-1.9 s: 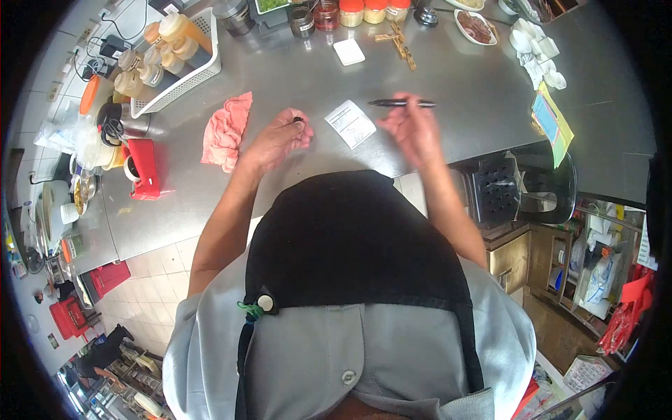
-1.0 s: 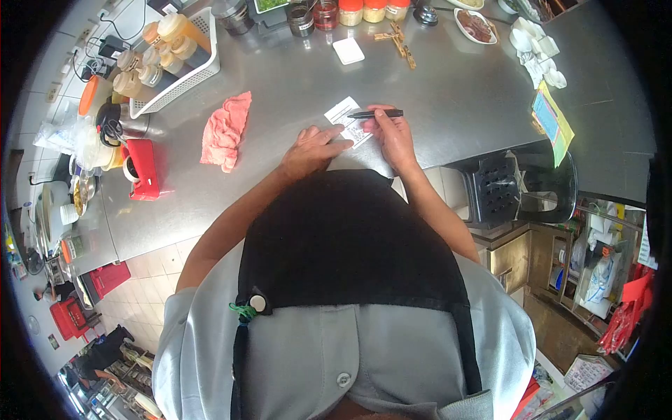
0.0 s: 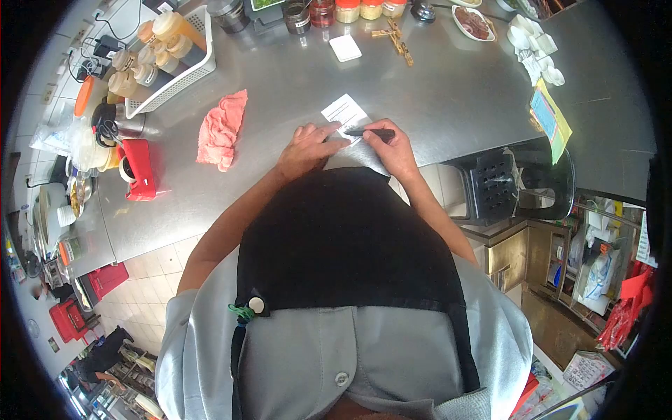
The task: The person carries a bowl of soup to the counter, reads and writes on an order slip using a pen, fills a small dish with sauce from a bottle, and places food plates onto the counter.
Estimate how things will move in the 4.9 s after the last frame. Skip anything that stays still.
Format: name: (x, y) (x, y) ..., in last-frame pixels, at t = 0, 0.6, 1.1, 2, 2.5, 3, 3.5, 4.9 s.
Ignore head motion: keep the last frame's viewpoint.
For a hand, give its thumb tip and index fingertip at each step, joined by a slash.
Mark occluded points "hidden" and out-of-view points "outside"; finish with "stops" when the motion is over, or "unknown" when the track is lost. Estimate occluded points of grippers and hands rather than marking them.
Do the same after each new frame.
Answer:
black marker pen: (370, 133) (374, 129) (381, 127) (379, 130) (380, 130) (389, 129) (385, 127) (383, 128)
right hand: (365, 135)/(366, 132) (370, 130)/(371, 128) (379, 127)/(378, 125) (375, 132)/(375, 130) (377, 131)/(377, 129) (386, 128)/(386, 127) (389, 122)/(388, 127) (380, 129)/(380, 126)

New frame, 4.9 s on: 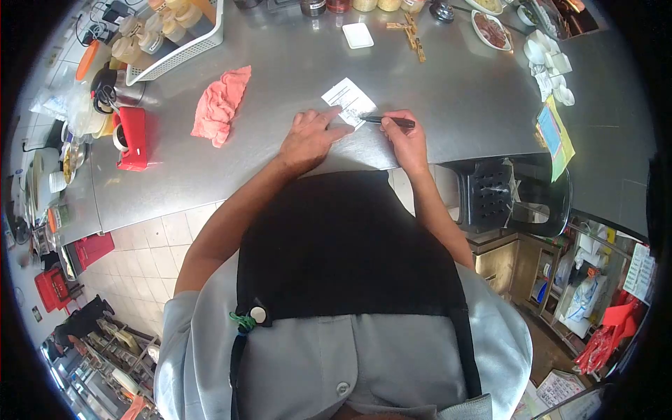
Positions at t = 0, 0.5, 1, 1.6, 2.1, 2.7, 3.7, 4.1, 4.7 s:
left hand: (327, 136)/(349, 131) (328, 136)/(349, 130) (329, 136)/(349, 131) (329, 136)/(350, 131) (328, 136)/(350, 131) (329, 136)/(350, 132) (328, 136)/(350, 132) (328, 137)/(350, 132) (328, 132)/(339, 115)
right hand: (383, 121)/(384, 118) (373, 124)/(375, 120) (370, 126)/(372, 121) (387, 115)/(388, 114) (385, 118)/(385, 115) (373, 127)/(376, 124) (378, 127)/(380, 125) (374, 129)/(376, 126) (398, 117)/(400, 111)

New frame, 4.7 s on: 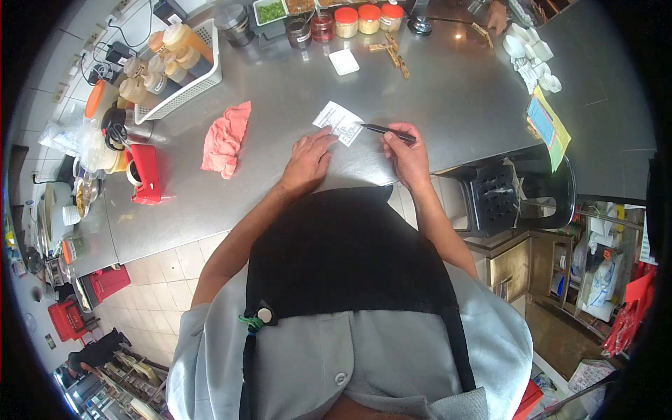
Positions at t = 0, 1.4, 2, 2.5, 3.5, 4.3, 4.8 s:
black marker pen: (387, 131) (339, 136) (274, 90) (239, 89) stops
white paper order slip: (338, 123) (331, 133) (331, 133) (317, 43) hidden hidden hidden
small white square sauce dish: (343, 62) (343, 62) (343, 62) (343, 62) (343, 62) (343, 62) (331, 68)
left hand: (326, 156)/(334, 138) (310, 122)/(315, 121) (255, 100)/(259, 99) (280, 151)/(264, 131) (284, 152)/(269, 131) (357, 107)/(352, 87) (164, 97)/(150, 99)
right hand: (388, 134)/(390, 127) (336, 144)/(336, 135) (342, 119)/(349, 103) (339, 60)/(346, 41) unknown

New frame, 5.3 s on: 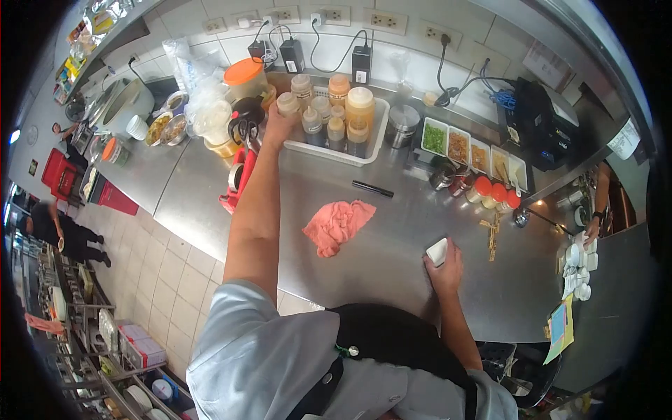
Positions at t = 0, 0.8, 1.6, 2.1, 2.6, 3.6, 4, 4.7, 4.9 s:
small white square sauce dish: (438, 251) (450, 267) (497, 292) (492, 297) (493, 297) (494, 299) (487, 297) stops
labeled squeeze bottle of tan sauce: (290, 113) (340, 205) (460, 286) (491, 307) (491, 304) (462, 295) (456, 294) (461, 291) (460, 290)
left hand: (299, 113)/(285, 100) (324, 188)/(329, 163) (467, 294)/(461, 269) (489, 311)/(501, 275) (499, 310)/(499, 278) (462, 310)/(474, 283) (462, 306)/(474, 284) stops
right hand: (428, 260)/(452, 238) (446, 283)/(454, 251) (490, 303)/(495, 284) (486, 307)/(493, 285) (487, 307)/(495, 286) (490, 305)/(493, 285) (482, 304)/(486, 284) stops

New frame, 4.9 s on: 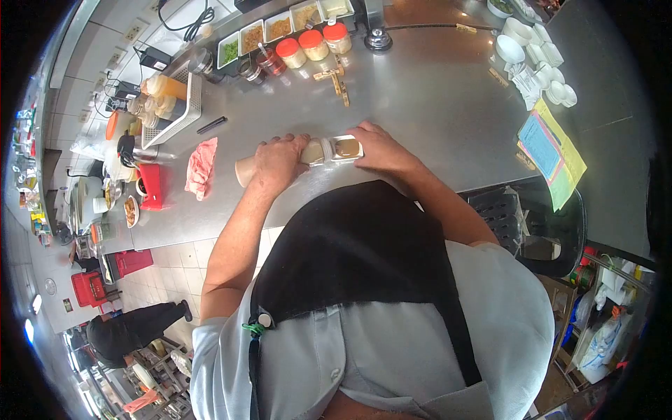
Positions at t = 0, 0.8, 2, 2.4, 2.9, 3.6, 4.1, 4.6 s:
small white square sauce dish: (348, 148) (346, 147) (410, 19) (396, 16) stops
labeled squeeze bottle of tan sauce: (284, 161) (284, 162) (273, 143) (268, 144) (137, 113) (122, 135) (146, 121) (146, 121)
left hand: (304, 169)/(306, 140) (306, 169)/(306, 141) (286, 144)/(262, 118) (279, 138)/(253, 117) (144, 94)/(128, 103) (117, 131)/(106, 139) (116, 200)/(119, 201) (135, 222)/(138, 221)
right hand: (357, 161)/(348, 134) (354, 158)/(347, 134) (413, 34)/(417, 17) (402, 27)/(400, 8) (423, 67)/(428, 56) (415, 107)/(419, 99) (412, 106)/(420, 99) (416, 101)/(428, 96)

